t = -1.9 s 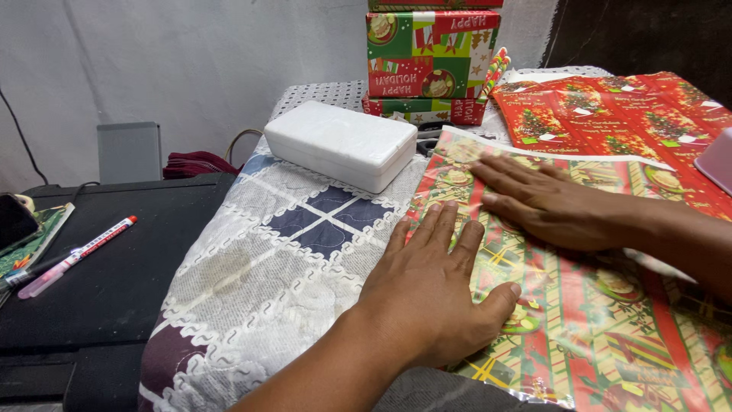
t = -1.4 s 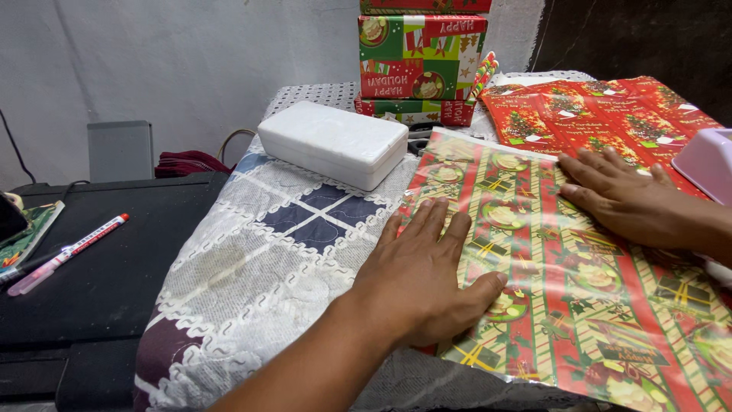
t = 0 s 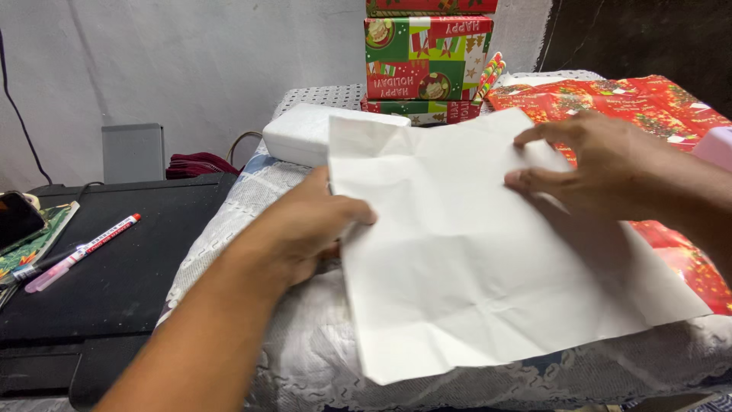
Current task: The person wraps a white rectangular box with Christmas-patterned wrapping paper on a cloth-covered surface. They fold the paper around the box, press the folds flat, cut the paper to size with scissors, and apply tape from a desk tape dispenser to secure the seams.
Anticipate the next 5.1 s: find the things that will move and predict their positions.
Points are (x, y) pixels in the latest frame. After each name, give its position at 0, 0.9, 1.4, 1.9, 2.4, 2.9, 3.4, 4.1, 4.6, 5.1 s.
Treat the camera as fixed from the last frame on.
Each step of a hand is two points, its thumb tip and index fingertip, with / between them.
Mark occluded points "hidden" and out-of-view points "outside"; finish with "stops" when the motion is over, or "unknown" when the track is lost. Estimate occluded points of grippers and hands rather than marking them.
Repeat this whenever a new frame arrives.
striped Christmas wrapping paper: (486, 246) (415, 262) (421, 252) (425, 292) (415, 292) (367, 281) (346, 265) (413, 325) stops
white foam box: (311, 132) (308, 126) (313, 61) (407, 219) (420, 213) (408, 222) (405, 232) (400, 227) (404, 229) (408, 233)
left hand: (375, 213)/(356, 179) (294, 223)/(300, 201) (308, 222)/(300, 205) (290, 206)/(307, 191) (284, 218)/(302, 186) (288, 232)/(290, 193) (289, 228)/(287, 193) (285, 227)/(283, 172) (399, 213)/(365, 174) (405, 239)/(358, 192)
right hand: (505, 182)/(522, 146) (348, 162)/(359, 113) (362, 116)/(380, 43) (508, 268)/(468, 184) (489, 275)/(487, 192) (431, 244)/(434, 190) (409, 254)/(435, 205) (397, 252)/(419, 207) (419, 252)/(420, 205) (502, 242)/(496, 218)

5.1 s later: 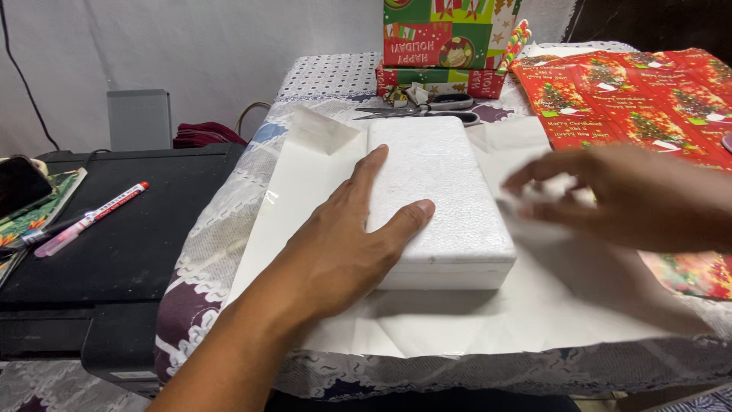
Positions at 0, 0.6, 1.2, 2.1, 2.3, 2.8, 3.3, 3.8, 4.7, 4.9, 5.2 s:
striped Christmas wrapping paper: (446, 303) (446, 303) (446, 303) (420, 254) (414, 252) (424, 253) (422, 254) (424, 252) (429, 257) (417, 258) (428, 253)
white foam box: (435, 200) (433, 197) (433, 194) (425, 168) (424, 166) (422, 166) (420, 166) (420, 165) (430, 170) (417, 164) (409, 182)
black-handled scissors: (426, 114) (424, 109) (426, 106) (458, 98) stops
left hand: (426, 209)/(374, 161) (429, 206)/(376, 153) (426, 205)/(375, 151) (417, 175)/(373, 131) (418, 172)/(371, 130) (417, 172)/(366, 131) (415, 170)/(363, 131) (414, 172)/(363, 133) (426, 178)/(372, 130) (426, 182)/(373, 133) (414, 154)/(377, 125)
right hand: (526, 218)/(519, 194) (457, 127)/(441, 97) (468, 125)/(448, 98) (476, 171)/(454, 144) (456, 174)/(442, 136) (482, 163)/(469, 133) (485, 173)/(486, 126) (491, 174)/(511, 125) (513, 91)/(513, 59) (504, 78)/(483, 84) (453, 145)/(442, 112)

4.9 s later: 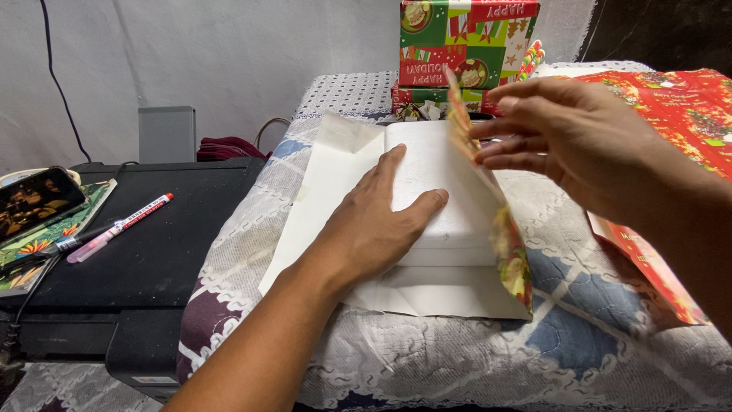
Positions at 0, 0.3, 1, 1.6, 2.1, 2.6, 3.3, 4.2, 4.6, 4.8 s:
striped Christmas wrapping paper: (435, 277) (445, 272) (460, 242) (457, 236) (456, 233) (454, 228) (462, 236) stops
white foam box: (432, 183) (425, 200) (418, 189) (417, 188) (412, 189) (414, 186) stops
left hand: (441, 201)/(390, 153) (430, 175)/(394, 144) (460, 207)/(388, 149) (454, 206)/(388, 146) (453, 206)/(430, 148) stops
right hand: (518, 103)/(498, 108) (468, 166)/(457, 133) (454, 176)/(434, 137) (453, 167)/(440, 138) (451, 160)/(434, 174) (451, 149)/(443, 115) (545, 180)/(510, 170) (446, 146)/(428, 117) (617, 131)/(637, 106) (715, 179)/outside

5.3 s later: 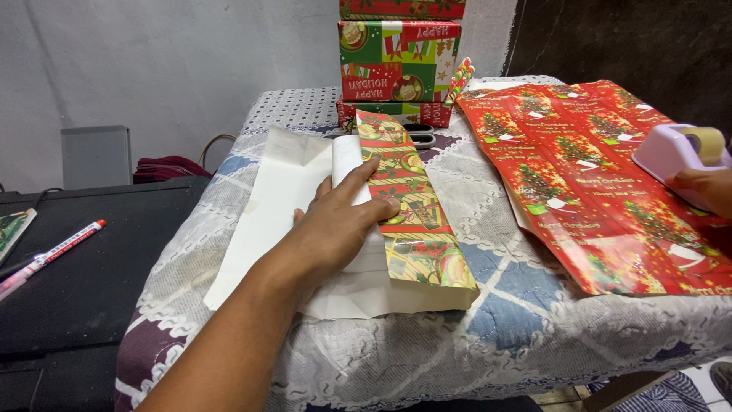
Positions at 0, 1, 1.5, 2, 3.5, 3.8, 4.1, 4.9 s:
lavender tape dispenser: (681, 160) (519, 170) (507, 164) stops
piece of clear tape: hidden hidden hidden hidden (564, 173) (574, 169) (537, 133) (361, 154)
left hand: (393, 207)/(371, 162) (390, 207)/(370, 161) (391, 206)/(371, 161) (392, 207)/(372, 162) (393, 205)/(371, 160) (392, 205)/(371, 161) (391, 208)/(371, 158) (392, 209)/(316, 154)
right hand: (630, 195)/(662, 165) (555, 156)/(564, 165) (556, 155)/(560, 160) (572, 150)/(567, 160) (566, 180)/(574, 169) (580, 199)/(588, 174) (548, 145)/(552, 133) (367, 151)/(380, 137)

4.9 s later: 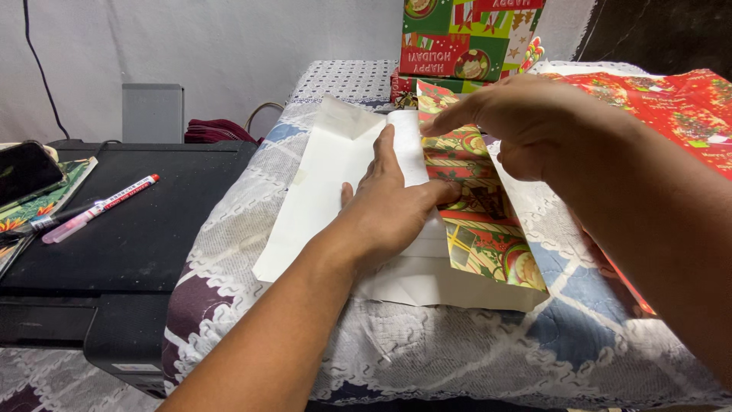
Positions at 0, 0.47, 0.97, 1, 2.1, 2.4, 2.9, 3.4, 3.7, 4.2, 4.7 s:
striped Christmas wrapping paper: (457, 223) (458, 223) (457, 222) (457, 221) (460, 220) (459, 216) (480, 221) (417, 229) (440, 216) (439, 209) (438, 206)
white foam box: (415, 172) (415, 173) (415, 172) (414, 172) (416, 174) (414, 174) (432, 198) (421, 184) (427, 176) (427, 168) (424, 170)
piece of clear tape: (423, 130) (422, 146) (418, 152) (417, 152) hidden hidden hidden hidden hidden hidden hidden
left hand: (455, 193)/(374, 126) (457, 191)/(376, 131) (455, 194)/(378, 133) (454, 194)/(378, 133) (458, 196)/(379, 130) (453, 190)/(377, 123) (366, 194)/(387, 145) (312, 261)/(338, 224) (410, 248)/(404, 238) (450, 256)/(458, 261) (469, 248)/(463, 244)
right hand: (432, 127)/(445, 113) (428, 138)/(428, 125) (418, 152)/(423, 150) (417, 153)/(423, 151) (459, 124)/(460, 101) (482, 134)/(484, 134) (402, 185)/(451, 141) (445, 203)/(421, 136) (439, 194)/(413, 139) (432, 188)/(439, 140) (438, 180)/(449, 160)

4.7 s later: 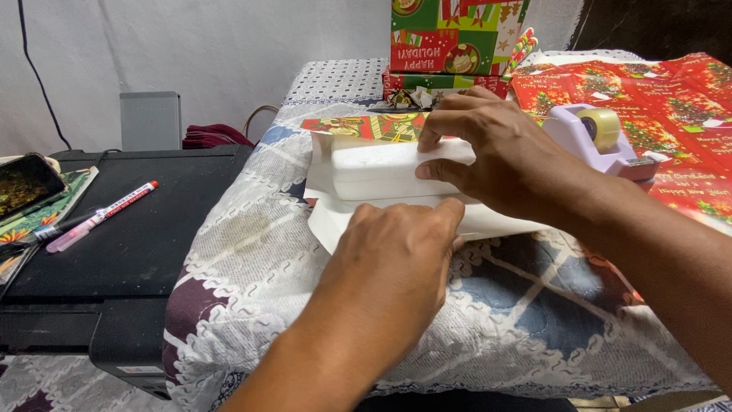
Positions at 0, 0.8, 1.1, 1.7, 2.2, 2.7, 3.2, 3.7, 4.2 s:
striped Christmas wrapping paper: (423, 200) (416, 170) (428, 158) (422, 156) (418, 154) (415, 152) (437, 202) stops
white foam box: (409, 166) hidden hidden hidden hidden hidden (431, 164) stops
left hand: (453, 241)/(448, 236) (340, 165)/(332, 149) (362, 133)/(348, 130) (361, 140)/(343, 133) (361, 137)/(343, 135) (347, 131)/(315, 125) (376, 226)/(350, 182) (410, 272)/(384, 148) (425, 283)/(402, 139)
right hand: (423, 175)/(433, 154) (445, 173)/(444, 156) (463, 170)/(466, 141) (472, 138)/(464, 114) (468, 131)/(483, 124) (467, 133)/(472, 118) (483, 140)/(465, 107) (470, 140)/(460, 122) (462, 124)/(460, 113)

